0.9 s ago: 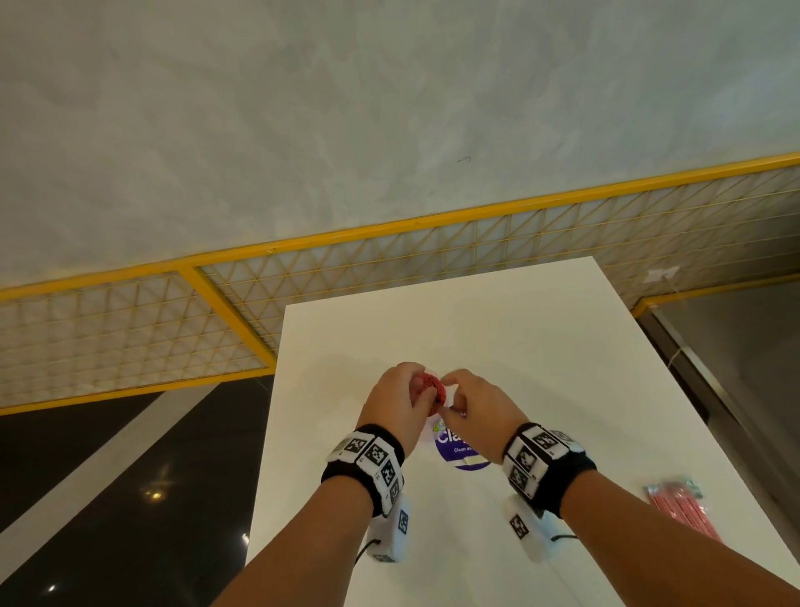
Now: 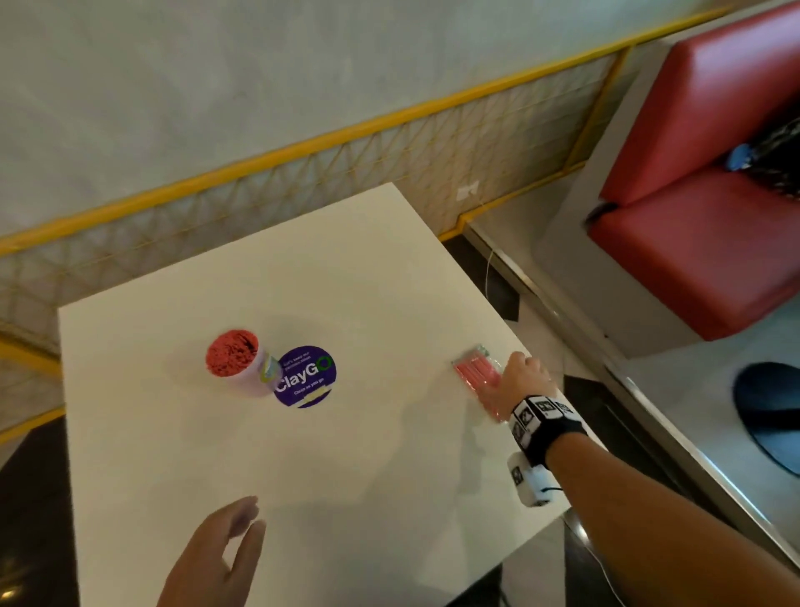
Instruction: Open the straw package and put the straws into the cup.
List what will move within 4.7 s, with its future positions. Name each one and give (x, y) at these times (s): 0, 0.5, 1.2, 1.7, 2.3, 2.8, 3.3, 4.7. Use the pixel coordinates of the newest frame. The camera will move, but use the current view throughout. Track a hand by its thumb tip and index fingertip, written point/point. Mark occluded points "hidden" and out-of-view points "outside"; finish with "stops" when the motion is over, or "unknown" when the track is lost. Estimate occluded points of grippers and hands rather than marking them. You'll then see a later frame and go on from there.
clear plastic straw package with green print: (481, 379) (465, 394) (220, 514) (209, 557) (219, 505) (218, 481) (151, 469) (66, 417)
bunch of red straws: (480, 382) (461, 399) (224, 524) (214, 568) (220, 506) (235, 496) (184, 466) (192, 365)
left hand: (265, 533)/(268, 508) (281, 566)/(286, 552) (146, 445)/(128, 402) (128, 473)/(131, 440) (108, 397)/(112, 404) (107, 422)/(138, 423) (88, 385)/(98, 397) (143, 369)/(201, 367)
right hand: (478, 380)/(510, 368) (463, 397)/(470, 397) (231, 403)/(229, 443) (167, 440)/(170, 473) (170, 450)/(202, 446) (215, 416)/(235, 426) (161, 537)/(164, 500) (139, 291)/(144, 278)

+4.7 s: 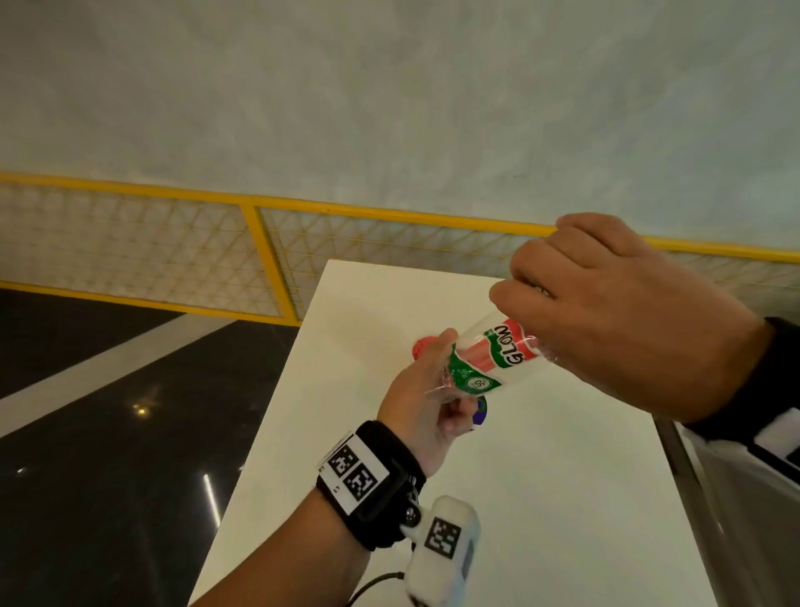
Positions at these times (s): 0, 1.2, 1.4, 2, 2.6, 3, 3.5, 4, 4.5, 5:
clear plastic straw package with green print: (502, 347) (543, 505) (532, 492) (532, 492) (532, 492) (532, 492) (532, 492) (532, 492) hidden hidden
bunch of red straws: (490, 352) (434, 417) (441, 428) (446, 396) (476, 335) (462, 349) (457, 353) (444, 349) (450, 344) hidden
plastic cup filled with red straws: (425, 349) (425, 349) (425, 349) (425, 349) (440, 358) (438, 376) (434, 382) (432, 388) (428, 383) (420, 383)
left hand: (456, 336)/(475, 355) (409, 397)/(401, 428) (414, 398)/(404, 438) (455, 352)/(435, 383) (452, 372)/(437, 354) (451, 390)/(438, 363) (448, 395)/(429, 378) (430, 373)/(429, 371) (430, 377)/(428, 370) (429, 380)/(428, 361)
right hand: (541, 301)/(528, 292) (513, 514)/(579, 510) (515, 492)/(566, 468) (443, 395)/(447, 403) (460, 327)/(454, 338) (444, 344)/(439, 357) (442, 348)/(439, 369) (433, 344)/(435, 361) (434, 344)/(439, 365) (419, 366)/(428, 365)

